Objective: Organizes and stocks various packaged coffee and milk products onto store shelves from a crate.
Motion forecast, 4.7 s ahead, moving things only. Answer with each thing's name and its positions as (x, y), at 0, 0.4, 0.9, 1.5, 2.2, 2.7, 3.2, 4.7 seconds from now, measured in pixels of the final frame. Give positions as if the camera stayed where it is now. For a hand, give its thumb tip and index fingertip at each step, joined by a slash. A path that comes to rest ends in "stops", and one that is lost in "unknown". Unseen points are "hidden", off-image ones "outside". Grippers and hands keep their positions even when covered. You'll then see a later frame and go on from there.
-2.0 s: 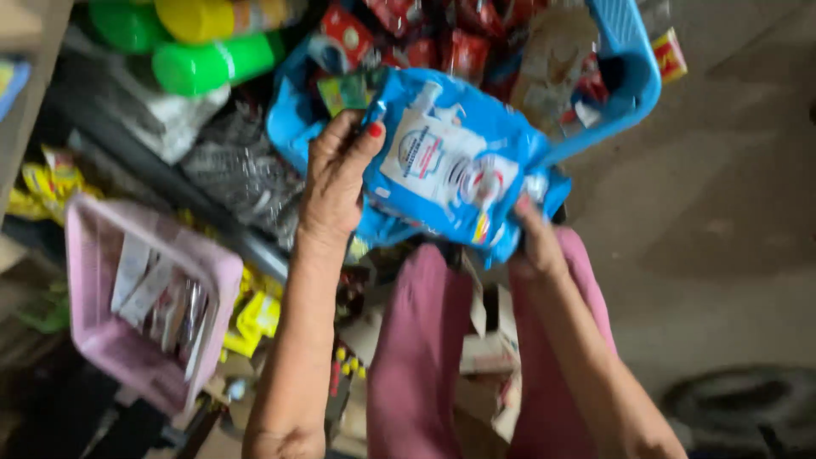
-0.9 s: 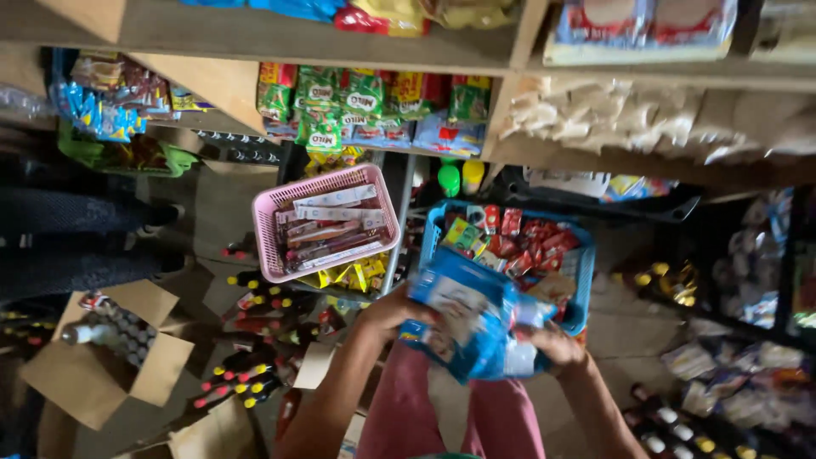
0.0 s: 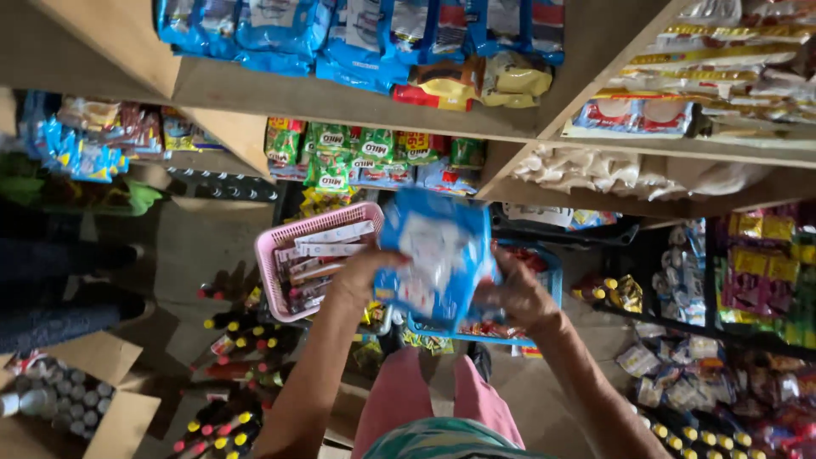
blue Bear Brand milk pouch: (433, 255) (400, 106) (365, 19) outside outside outside outside (378, 52)
blue Bear Brand milk pouch: (487, 278) (475, 150) outside outside outside outside outside (466, 86)
left hand: (402, 264)/(413, 244) (358, 128)/(369, 111) (337, 30)/(342, 4) outside (447, 63)/outside (461, 68)/outside (458, 48)/outside (449, 103)/(461, 71)
right hand: (475, 298)/(470, 256) (483, 173)/(494, 127) outside (449, 0)/outside outside outside (474, 4)/outside (477, 131)/(475, 116)

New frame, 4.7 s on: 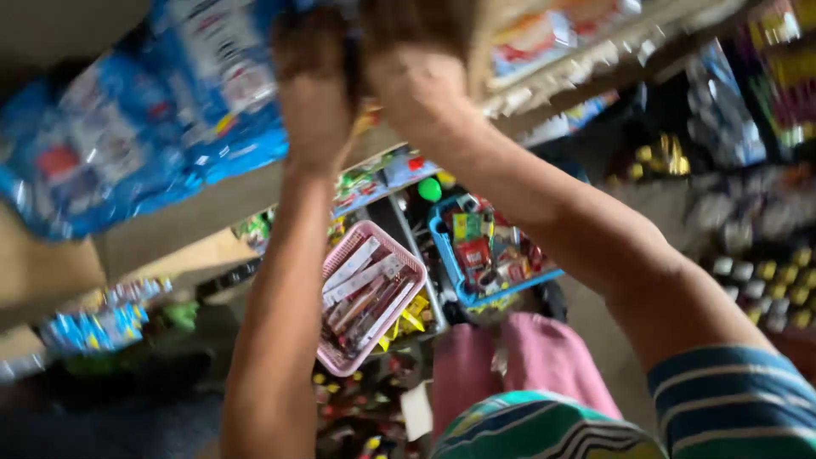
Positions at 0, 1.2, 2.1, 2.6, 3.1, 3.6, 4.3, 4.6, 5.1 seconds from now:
blue Bear Brand milk pouch: hidden hidden hidden hidden (588, 212) (586, 204) (582, 245) (598, 238) (595, 237)
tan coffee sachet strip: (594, 204) (594, 204) (552, 201) (529, 175) hidden hidden hidden hidden hidden
small red coffee packet: hidden hidden (591, 223) (591, 223) (612, 219) (608, 201) hidden hidden hidden
left hand: (342, 63)/(330, 18) (582, 227)/(573, 210) (558, 193)/(548, 177) (569, 210)/(573, 202) (582, 221)/(577, 210) (583, 217)/(575, 211) (529, 236)/(512, 223) (523, 227)/(489, 225) (556, 224)/(534, 216)
right hand: (390, 79)/(381, 60) (562, 271)/(571, 260) (549, 273)/(551, 268) (548, 271)/(549, 266) (553, 272)/(553, 267) (609, 224)/(606, 222) (582, 258)/(583, 254) (594, 249)/(597, 245) (592, 248)/(593, 245)

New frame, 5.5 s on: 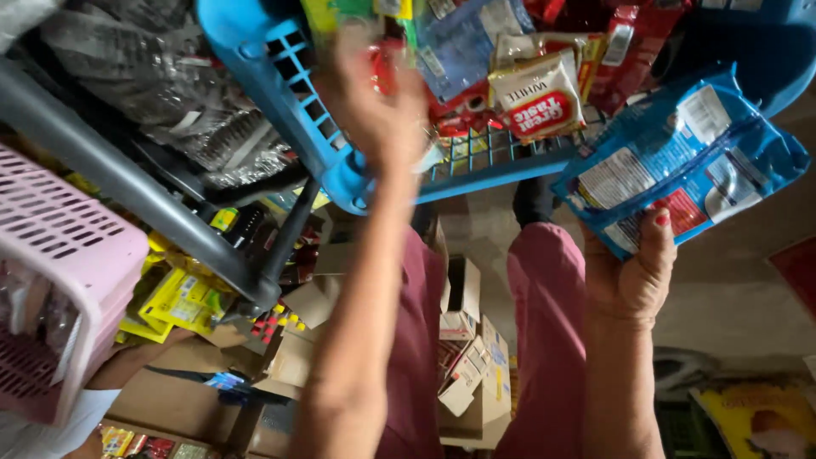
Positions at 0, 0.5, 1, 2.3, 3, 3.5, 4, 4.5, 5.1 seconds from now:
blue Bear Brand milk pouch: (682, 163) (668, 155) (638, 138) (584, 150) (554, 174) hidden hidden hidden hidden
blue Bear Brand milk pouch: hidden hidden hidden hidden (209, 138) outside hidden hidden hidden
green and yellow Sunsilk sachets: (357, 13) (404, 17) (465, 23) (329, 175) stops
red Great Taste Premium coffee pouch: (385, 70) (392, 144) stops
pale blue printed pouch: (469, 45) (469, 45) (551, 12) (603, 1) (603, 1) hidden hidden hidden hidden
left hand: (418, 52)/(370, 22) (388, 14)/outside (488, 27)/outside (377, 42)/(349, 10) (159, 208)/(143, 132) outside unknown
right hand: (663, 216)/(653, 177) (655, 210)/(645, 175) (617, 209)/(625, 174) (581, 216)/(587, 177) (565, 235)/(581, 196) outside unknown

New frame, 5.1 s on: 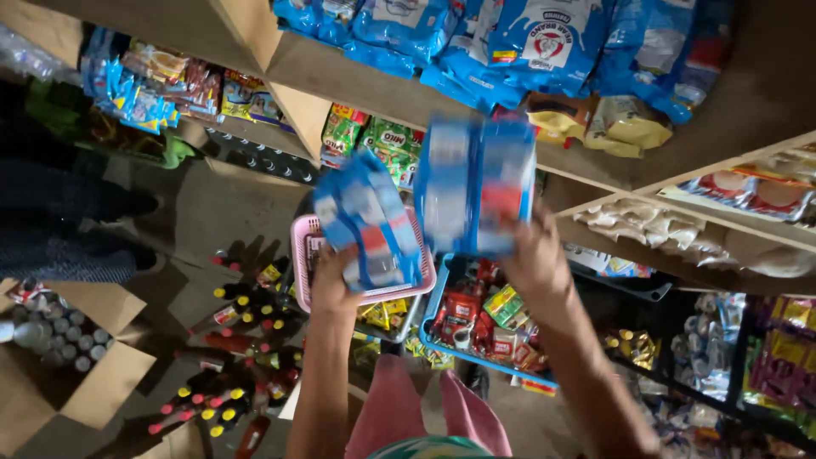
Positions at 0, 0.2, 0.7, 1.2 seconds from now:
blue Bear Brand milk pouch: (476, 185) (477, 38) outside outside
blue Bear Brand milk pouch: (370, 223) (342, 143) (359, 94) outside
left hand: (357, 249)/(350, 220) (335, 178)/(325, 149) (351, 120)/(341, 95) outside
right hand: (504, 241)/(488, 218) (507, 64)/(504, 36) outside (449, 52)/(441, 2)

